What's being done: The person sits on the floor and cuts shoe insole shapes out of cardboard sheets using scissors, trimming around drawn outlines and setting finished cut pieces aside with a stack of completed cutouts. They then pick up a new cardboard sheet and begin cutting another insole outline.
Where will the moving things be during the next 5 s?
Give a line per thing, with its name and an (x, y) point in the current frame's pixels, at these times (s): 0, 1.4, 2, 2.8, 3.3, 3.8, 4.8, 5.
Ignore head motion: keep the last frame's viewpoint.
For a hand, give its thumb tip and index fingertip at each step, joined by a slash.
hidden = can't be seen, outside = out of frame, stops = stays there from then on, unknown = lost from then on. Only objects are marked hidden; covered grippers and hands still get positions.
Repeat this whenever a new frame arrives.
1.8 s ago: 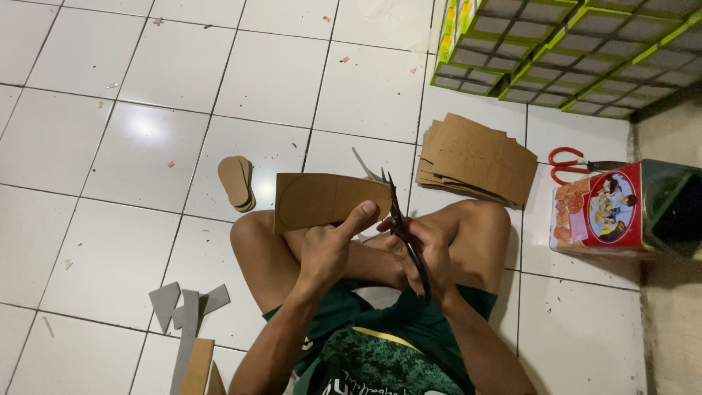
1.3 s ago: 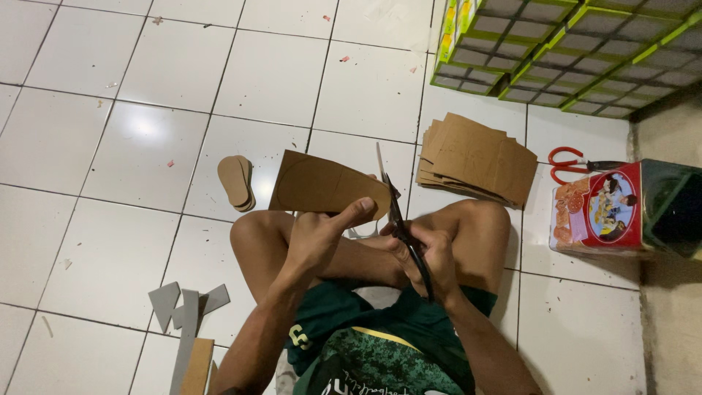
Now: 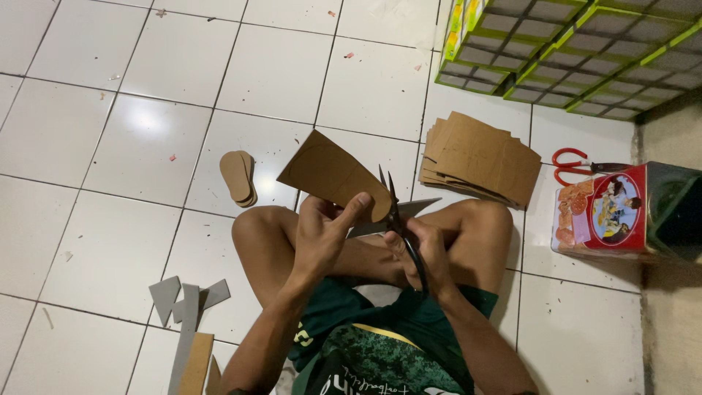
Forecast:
black scissors: (398, 225) (398, 235) (401, 241) (403, 239) (405, 242) (406, 240) stops
cardboard insole piece: (335, 178) (346, 181) (350, 184) (358, 200) (360, 199) (365, 214) (367, 222) (368, 224)
left hand: (367, 198)/(368, 206) (362, 199)/(356, 190) (367, 202)/(362, 190) (362, 207)/(353, 182) (366, 201)/(353, 174) (366, 203)/(356, 182) (364, 203)/(361, 194) (366, 208)/(364, 197)
right hand: (387, 237)/(393, 242) (383, 243)/(390, 251) (386, 244)/(384, 244) (386, 248)/(389, 240) (392, 247)/(393, 243) (401, 240)/(396, 231) (399, 241)/(393, 224) (397, 239)/(392, 224)

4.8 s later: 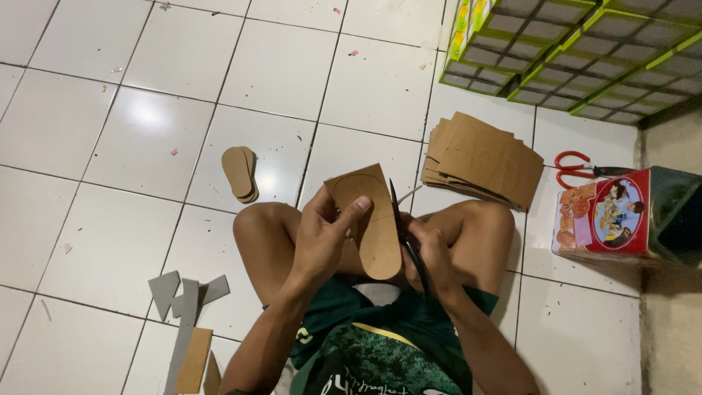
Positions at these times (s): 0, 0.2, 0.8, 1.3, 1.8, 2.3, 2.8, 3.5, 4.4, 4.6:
black scissors: (405, 237) (405, 236) (407, 236) (407, 235) (405, 234) (402, 231) (400, 228) (402, 228) (396, 220) (396, 220)
cardboard insole piece: (370, 221) (370, 222) (371, 224) (376, 235) (371, 234) (367, 228) (366, 233) (362, 231) (353, 216) (350, 217)
left hand: (367, 201)/(364, 193) (369, 206)/(367, 195) (371, 205)/(370, 192) (375, 209)/(376, 197) (374, 209)/(373, 195) (371, 201)/(367, 178) (373, 207)/(363, 170) (373, 206)/(359, 159) (373, 199)/(349, 171) (375, 205)/(352, 174)
right hand: (401, 240)/(395, 223) (398, 238)/(393, 224) (398, 242)/(397, 240) (400, 244)/(395, 231) (392, 243)/(394, 242) (391, 239)/(389, 234) (387, 241)/(384, 228) (391, 242)/(391, 234) (380, 222)/(383, 224) (383, 226)/(381, 227)

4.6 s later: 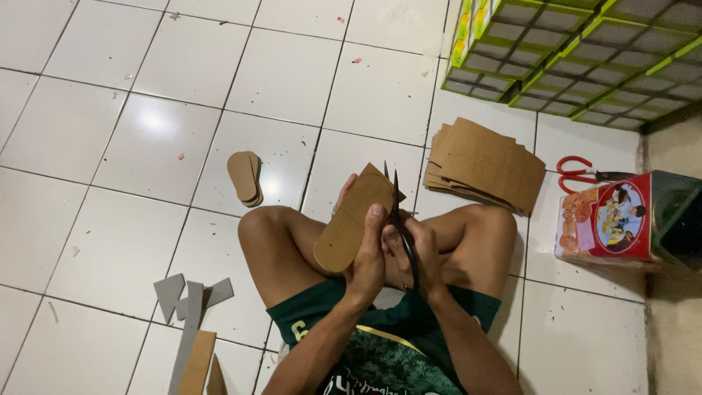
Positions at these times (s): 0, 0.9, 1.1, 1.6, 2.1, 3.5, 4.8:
cardboard insole piece: (353, 219) (346, 212) (343, 209) (347, 217) (346, 215) (344, 206) (337, 187)
left hand: (377, 207)/(355, 178) (373, 209)/(359, 177) (364, 199)/(360, 177) (373, 210)/(367, 188) (371, 212)/(369, 194) (373, 209)/(372, 205) (361, 199)/(361, 194)
right hand: (386, 229)/(383, 230) (387, 237)/(386, 233) (395, 238)/(381, 227) (381, 229)/(388, 224) (387, 236)/(390, 235) (393, 243)/(392, 241) (385, 240)/(384, 236)

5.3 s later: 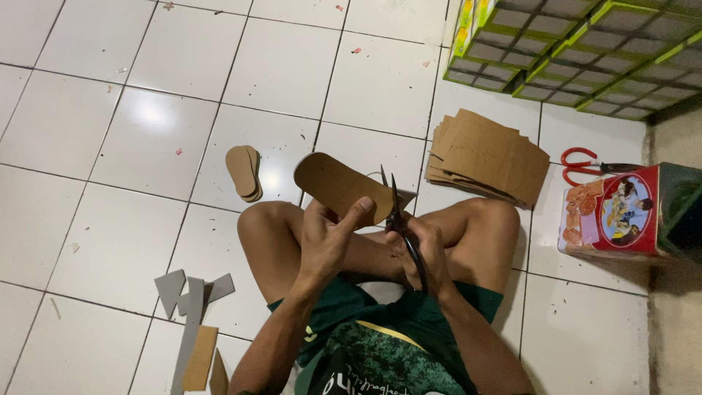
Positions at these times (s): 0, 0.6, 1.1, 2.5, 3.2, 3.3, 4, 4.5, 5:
black scissors: (398, 224) (400, 227) (402, 230) (409, 235) (431, 221) (431, 223) (421, 244) (421, 248) (442, 235)
cardboard insole piece: (342, 189) (345, 183) (346, 180) (350, 178) (339, 184) (340, 189) (339, 213) (338, 217) (338, 199)
left hand: (369, 203)/(367, 200) (367, 201)/(364, 192) (367, 199)/(362, 188) (370, 202)/(364, 191) (364, 193)/(360, 189) (363, 200)/(364, 192) (366, 223)/(356, 211) (368, 230)/(358, 215) (344, 215)/(352, 198)
right hand: (388, 239)/(388, 236) (389, 241)/(385, 229) (391, 244)/(388, 235) (392, 247)/(397, 239) (415, 234)/(412, 217) (411, 236)/(419, 213) (404, 270)/(416, 226) (409, 273)/(421, 238) (414, 252)/(426, 224)

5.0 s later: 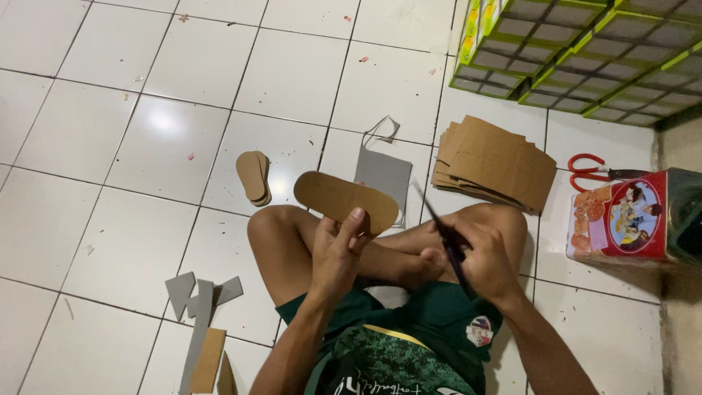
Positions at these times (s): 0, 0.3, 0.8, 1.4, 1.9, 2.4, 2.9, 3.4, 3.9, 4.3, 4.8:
black scissors: (449, 238) (430, 223) (423, 223) (387, 222) (358, 196) (384, 212) (404, 217) (440, 248) (463, 217) (466, 228) (489, 227)
cardboard insole piece: (346, 202) (374, 236) (384, 233) (343, 203) (322, 215) (239, 173) (249, 177) stops
grey-backed cardboard sheet with trailing strips: (384, 177) (384, 177) (384, 177) (384, 177) (384, 177) (384, 177) (384, 177) (382, 178) (408, 200) (404, 204) (427, 205)
left hand: (352, 218)/(359, 201) (389, 235)/(385, 217) (341, 224)/(361, 208) (342, 222)/(336, 203) (323, 225)/(313, 192) (244, 160)/(228, 150) (291, 145)/(274, 134) (381, 175)/(346, 136) (385, 187)/(386, 177) (352, 171)/(379, 184) (353, 169)/(379, 179)
right hand: (421, 255)/(433, 228) (425, 232)/(410, 223) (396, 243)/(397, 224) (367, 242)/(370, 217) (343, 217)/(341, 202) (367, 210)/(368, 208) (388, 203)/(385, 201) (423, 236)/(424, 230) (432, 210)/(450, 201) (439, 225)/(455, 217) (454, 212)/(477, 216)

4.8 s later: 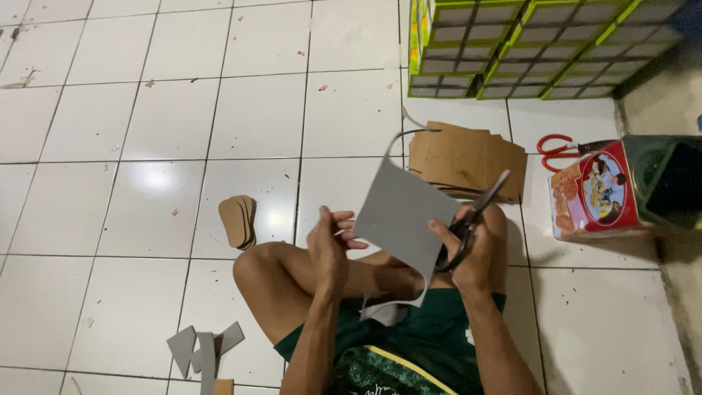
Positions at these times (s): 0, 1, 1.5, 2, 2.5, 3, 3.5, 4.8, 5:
black scissors: (465, 227) (457, 241) (444, 247) (423, 275) (401, 259) (396, 252) (398, 254) (407, 254) (409, 256)
grey-backed cardboard sheet with trailing strips: (405, 216) (401, 220) (372, 201) (354, 171) (355, 174) (356, 180) (361, 186) (378, 201) (379, 201)
left hand: (324, 197)/(353, 201) (313, 194)/(343, 183) (363, 209)/(364, 198) (346, 195)/(333, 171) (343, 199)/(327, 171) (347, 205)/(338, 189) (349, 213)/(341, 195) (363, 220)/(357, 203) (365, 221)/(361, 205)
right hand: (429, 219)/(453, 219) (428, 231)/(449, 232) (418, 236)/(428, 229) (409, 278)/(410, 255) (387, 262)/(383, 259) (384, 262)/(381, 246) (388, 265)/(385, 248) (395, 263)/(394, 261) (399, 265)/(398, 262)

